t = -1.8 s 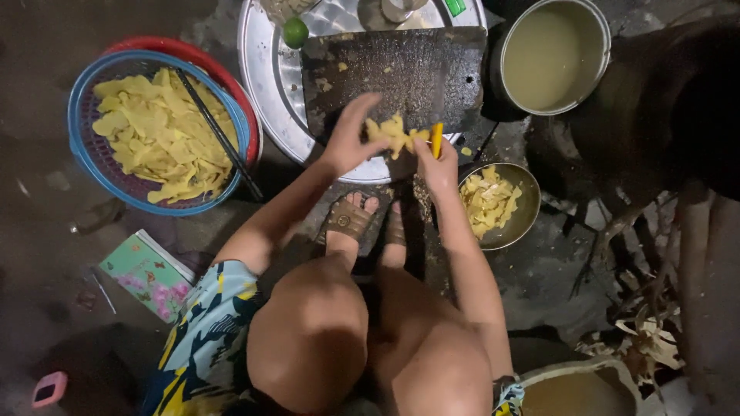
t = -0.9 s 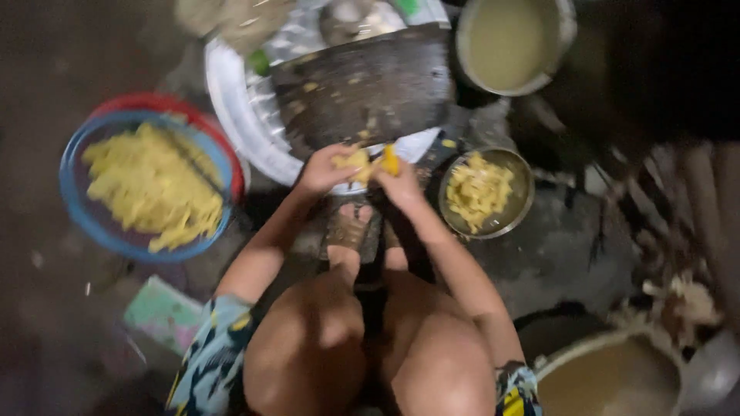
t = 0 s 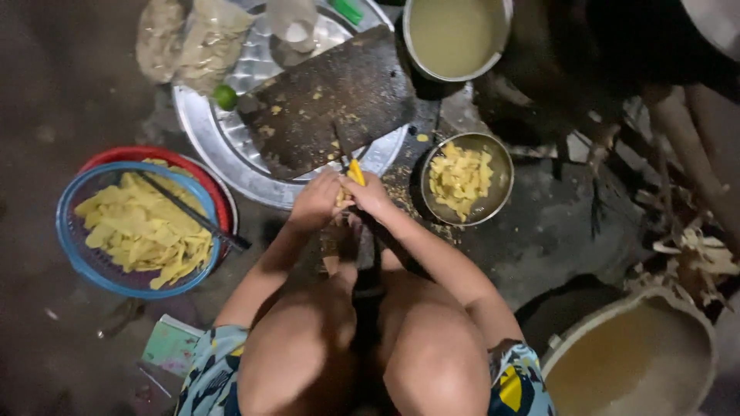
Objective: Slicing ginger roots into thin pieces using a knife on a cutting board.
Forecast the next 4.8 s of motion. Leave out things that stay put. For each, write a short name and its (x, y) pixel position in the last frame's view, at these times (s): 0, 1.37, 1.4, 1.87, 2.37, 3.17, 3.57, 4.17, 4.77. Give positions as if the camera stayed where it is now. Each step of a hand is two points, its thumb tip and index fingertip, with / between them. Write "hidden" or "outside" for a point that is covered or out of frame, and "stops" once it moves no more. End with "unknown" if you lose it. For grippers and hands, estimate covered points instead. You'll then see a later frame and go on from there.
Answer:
yellow-handled knife: (348, 157) (438, 182) (439, 182) hidden hidden (487, 176) (418, 131) (359, 119) (364, 115)
handful of ginger slices: (343, 194) (427, 193) (437, 185) (462, 186) (447, 177) hidden hidden hidden hidden
knobby peeled ginger chunk: hidden hidden hidden hidden hidden (277, 104) (284, 124) stops
small peeled ginger piece: hidden hidden hidden hidden hidden hidden (405, 166) (349, 144) (326, 121)
left hand: (352, 204)/(341, 182) (434, 197)/(437, 192) (437, 195)/(440, 191) (465, 199)/(473, 196) (453, 195)/(453, 192) (313, 105)/(311, 95) (328, 134)/(314, 105) (346, 150)/(345, 141) (324, 122)/(317, 110)
right hand: (342, 176)/(348, 182) (443, 206)/(438, 210) unknown

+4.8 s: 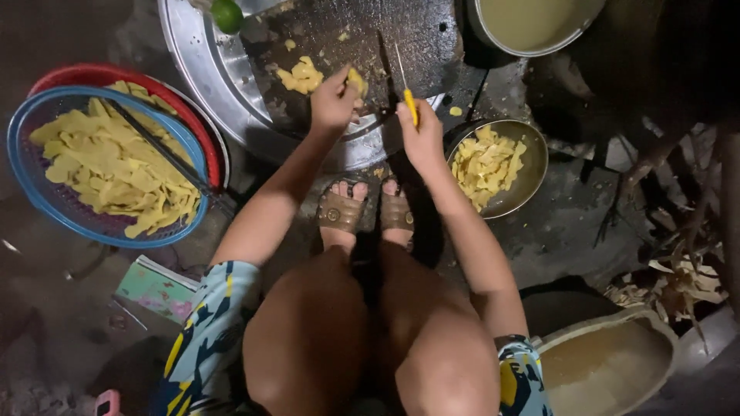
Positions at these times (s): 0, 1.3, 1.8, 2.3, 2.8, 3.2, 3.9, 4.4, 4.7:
yellow-handled knife: (406, 88) (376, 99) (373, 102) (373, 102) (372, 99) (371, 94) (375, 98) (371, 78) (371, 82)
left hand: (354, 84)/(346, 66) (361, 95)/(360, 76) (360, 95)/(360, 81) (360, 95)/(359, 83) (358, 93)/(361, 95) (357, 90)/(355, 100) (360, 92)/(361, 90) stops
right hand: (401, 106)/(402, 113) (387, 121)/(382, 137) (382, 126)/(376, 130) (380, 126)/(376, 134) (377, 119)/(375, 134) (377, 113)/(376, 133) (384, 115)/(384, 143) (379, 97)/(380, 127) (380, 102)/(376, 128)

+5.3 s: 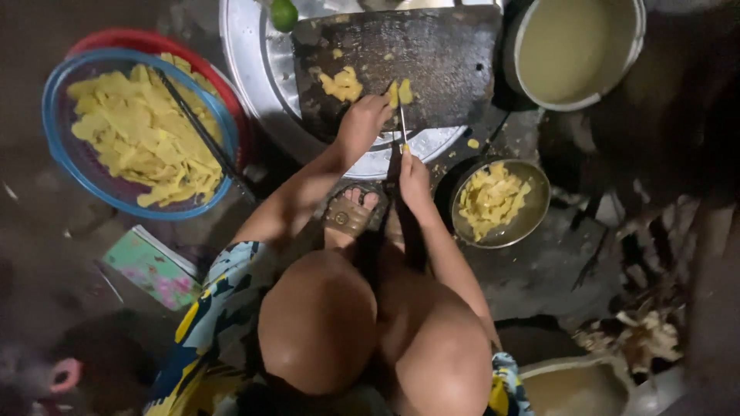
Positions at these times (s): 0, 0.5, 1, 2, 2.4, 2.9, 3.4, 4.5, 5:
yellow-handled knife: (404, 129) (401, 99) (398, 100) (399, 100) (403, 117) (404, 114) (395, 91) (404, 126) (408, 101)
right hand: (410, 150)/(399, 164) (409, 124)/(399, 146) (402, 124)/(398, 139) (402, 125)/(397, 142) (410, 137)/(403, 154) (412, 130)/(414, 157) (401, 110)/(396, 135) (407, 149)/(399, 164) (415, 124)/(406, 149)

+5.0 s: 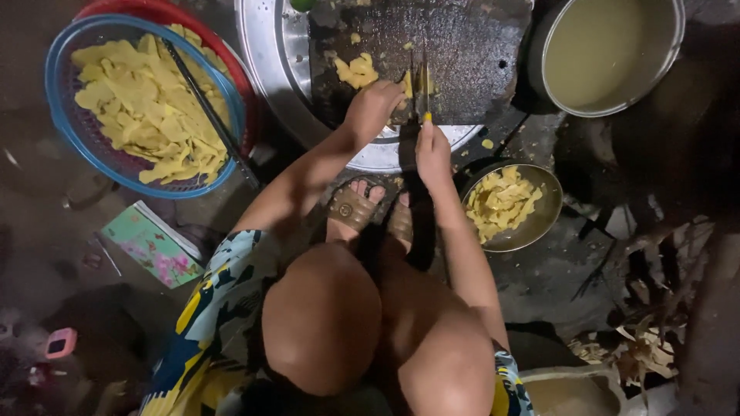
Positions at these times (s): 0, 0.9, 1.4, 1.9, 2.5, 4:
yellow-handled knife: (427, 96) (413, 87) (414, 91) (414, 95) (419, 108) (432, 103)
right hand: (432, 121)/(420, 146) (418, 113)/(410, 132) (417, 115)/(409, 132) (417, 119)/(411, 139) (426, 129)/(415, 150) (434, 124)/(423, 152)

